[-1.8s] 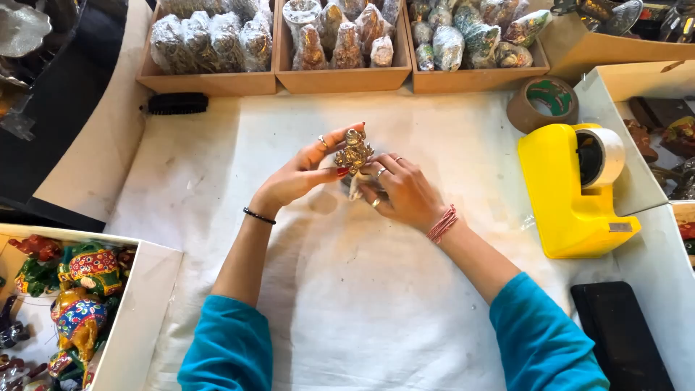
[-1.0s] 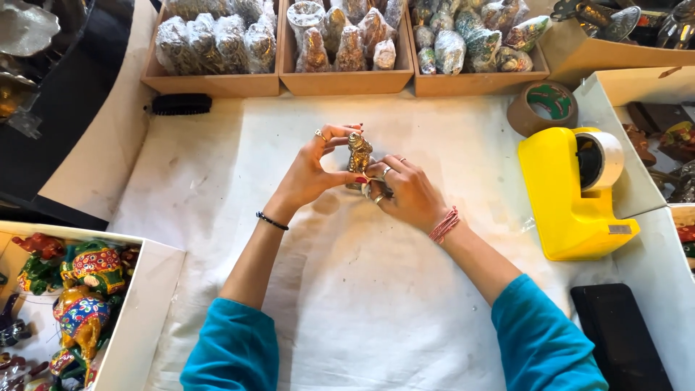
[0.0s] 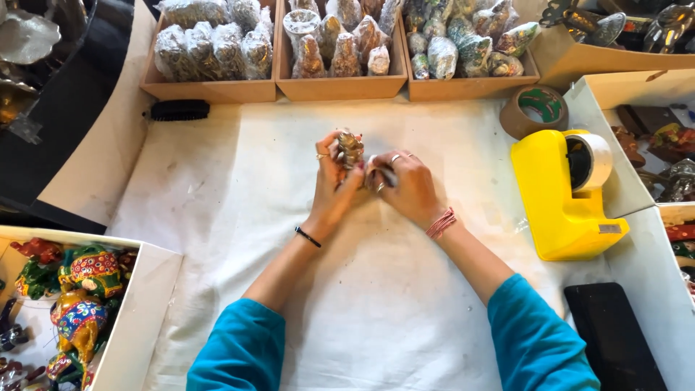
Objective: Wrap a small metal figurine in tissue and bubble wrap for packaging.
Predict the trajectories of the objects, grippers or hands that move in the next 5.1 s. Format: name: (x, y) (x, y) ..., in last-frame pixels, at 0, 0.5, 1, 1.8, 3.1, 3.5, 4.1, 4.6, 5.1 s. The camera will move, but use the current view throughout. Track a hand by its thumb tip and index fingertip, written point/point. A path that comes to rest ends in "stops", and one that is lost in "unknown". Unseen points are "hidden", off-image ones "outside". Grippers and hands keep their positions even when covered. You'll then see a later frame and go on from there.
small golden metal figurine: (347, 153) (342, 155) (337, 153) (337, 150) (355, 143) (351, 142) (340, 149) (332, 145) (336, 143)
small white cloth: (372, 176) (361, 181) (364, 177) (375, 161) (372, 165) (372, 170) (374, 172) (371, 172) (367, 167)
left hand: (359, 166)/(343, 132) (326, 150)/(338, 138) (320, 147)/(334, 141) (320, 136)/(349, 131) (343, 135)/(365, 137) (326, 134)/(351, 132) (363, 146)/(339, 140) (349, 143)/(334, 142) (350, 143)/(329, 135)
right hand: (378, 175)/(379, 165) (369, 190)/(360, 181) (370, 188)/(363, 179) (375, 179)/(375, 162) (372, 183)/(382, 153) (366, 190)/(377, 158) (371, 192)/(375, 171) (380, 190)/(373, 171) (374, 186)/(372, 159)

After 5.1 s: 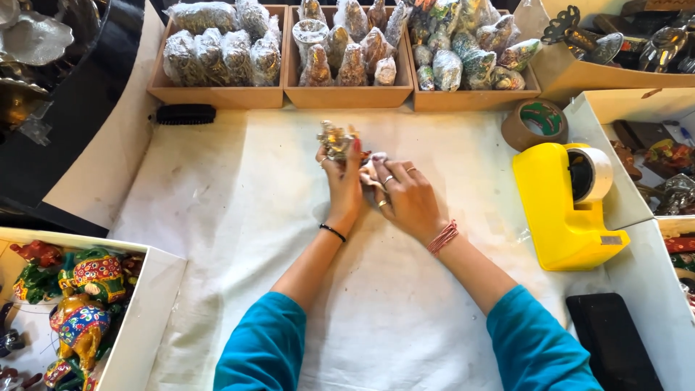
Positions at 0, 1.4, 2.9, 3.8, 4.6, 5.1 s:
small golden metal figurine: (340, 147) (357, 140) (346, 150) (351, 150) (340, 151) (350, 152)
left hand: (355, 146)/(333, 139) (354, 145)/(342, 129) (354, 154)/(345, 133) (328, 143)/(345, 132) (306, 147)/(352, 142) (361, 153)/(382, 151)
right hand: (378, 189)/(376, 163) (379, 195)/(378, 167) (378, 198)/(375, 174) (378, 189)/(376, 169) (378, 181)/(376, 167) (376, 196)/(374, 189)

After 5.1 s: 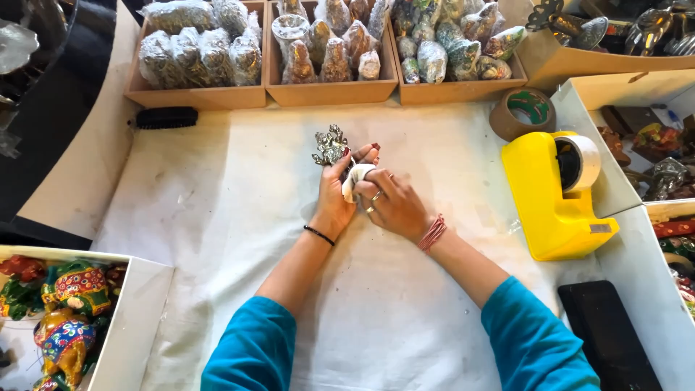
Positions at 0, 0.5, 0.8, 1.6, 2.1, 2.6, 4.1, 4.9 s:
small golden metal figurine: (336, 152) (336, 153) (339, 155) (337, 150) (337, 149) (336, 145) (342, 143) (356, 149)
small white cloth: (356, 180) (362, 166) (376, 157) (359, 174) (381, 151) (361, 162) (356, 141) (369, 131)
left hand: (347, 153)/(369, 149) (346, 153)/(367, 145) (344, 150)/(366, 145) (350, 153)/(365, 149) (351, 154)/(347, 139) (334, 145)/(332, 129) (328, 147)/(339, 128) (364, 163)/(357, 128)
right hand: (364, 196)/(360, 189) (372, 180)/(369, 175) (391, 168)/(387, 154) (365, 191)/(361, 184) (395, 157)/(395, 145) (364, 178)/(367, 155) (368, 189)/(347, 161) (368, 183)/(369, 137)

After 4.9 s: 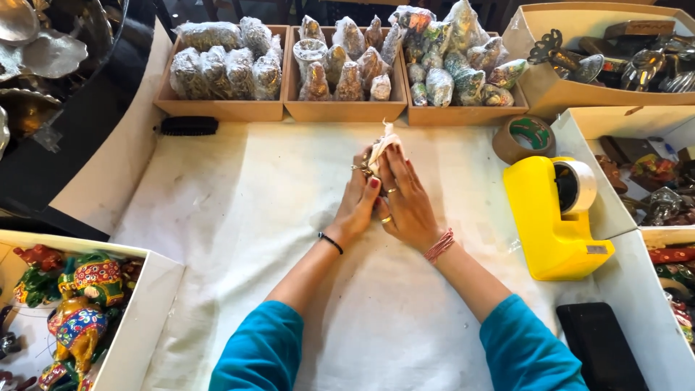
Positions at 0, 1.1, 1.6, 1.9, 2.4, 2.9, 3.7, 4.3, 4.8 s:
small golden metal figurine: (369, 165) hidden (366, 152) (361, 154) (373, 197) (370, 193) (384, 166) (367, 163) (372, 192)
small white cloth: (383, 148) (385, 151) (374, 153) (375, 156) (384, 155) (382, 152) (406, 180) (390, 149) (392, 146)
left hand: (377, 178)/(370, 145) (378, 181)/(377, 154) (364, 171)/(368, 142) (350, 165)/(361, 143) (365, 177)/(379, 150) (360, 172)/(374, 146) (390, 182)/(364, 146) (380, 181)/(380, 162) (361, 167)/(380, 178)
right hand: (379, 198)/(384, 154) (373, 203)/(379, 163) (372, 208)/(366, 171) (370, 211)/(364, 181) (373, 207)/(376, 169) (370, 203)/(373, 164) (394, 180)/(398, 175) (390, 204)/(371, 177) (375, 208)/(378, 166)

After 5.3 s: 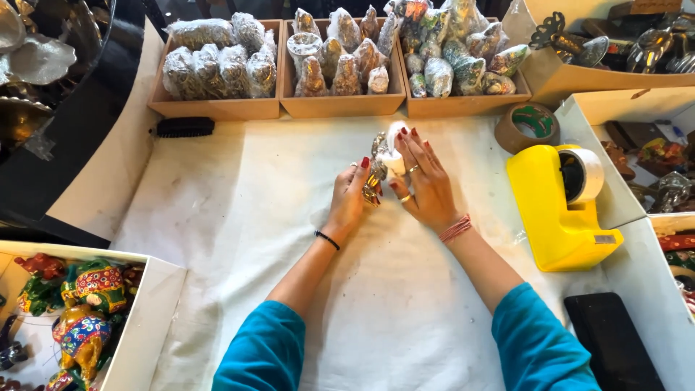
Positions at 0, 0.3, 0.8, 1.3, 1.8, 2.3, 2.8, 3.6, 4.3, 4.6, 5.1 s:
small golden metal figurine: (377, 168) (378, 173) (376, 191) (381, 192) (374, 181) (372, 172) (380, 160) (368, 159) (372, 162) (379, 164) (394, 163)
small white cloth: (395, 147) (401, 140) (394, 156) (396, 160) (399, 145) (392, 145) (428, 147) (386, 156) (393, 169) (401, 168) (413, 161)
left hand: (363, 162)/(380, 176) (368, 163)/(383, 176) (373, 167)/(381, 185) (377, 168)/(387, 183) (365, 164)/(376, 182) (360, 159)/(375, 175) (363, 160)/(379, 166) (380, 175)/(374, 160) (388, 176)/(374, 165) (392, 178)/(376, 164) (400, 182)/(385, 168)
right hand: (387, 179)/(399, 136) (384, 186)/(390, 146) (399, 189)/(386, 157) (397, 172)/(391, 144) (398, 183)/(375, 161) (396, 178)/(378, 165) (439, 144)/(449, 133) (388, 175)/(383, 161) (390, 179)/(389, 167) (401, 169)/(405, 161) (410, 162)/(417, 155)

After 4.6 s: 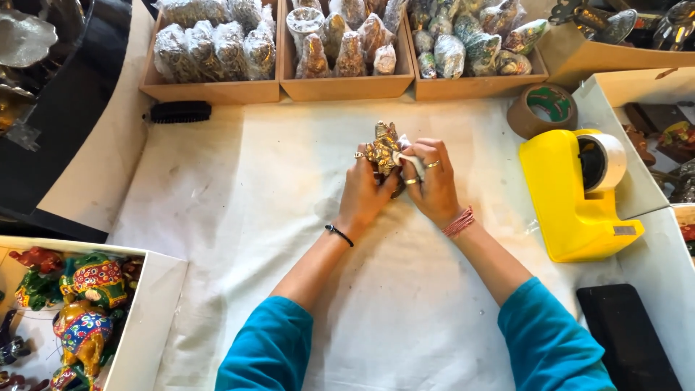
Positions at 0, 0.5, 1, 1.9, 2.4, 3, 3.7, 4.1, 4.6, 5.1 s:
small golden metal figurine: (383, 153) (399, 152) (403, 152) (406, 152) (406, 152) (402, 151) (393, 153) (382, 153) stops
small white cloth: (407, 157) (420, 150) (422, 155) (428, 153) (429, 154) (429, 155) (423, 137) (413, 149) (406, 150) (401, 154)
left hand: (397, 168)/(380, 153) (405, 172)/(389, 157) (404, 177)/(392, 161) (410, 175)/(395, 160) (408, 176)/(393, 161) (404, 172)/(391, 157) (394, 171)/(385, 145) (377, 167)/(377, 150) (377, 164)/(382, 149) (375, 149)/(379, 154)
right hand: (407, 158)/(412, 150) (417, 151)/(424, 144) (415, 151)/(424, 143) (420, 151)/(436, 143) (420, 149)/(438, 142) (419, 151)/(435, 140) (433, 143)/(436, 125) (418, 156)/(414, 141) (408, 167)/(400, 156) (407, 161)/(406, 159)

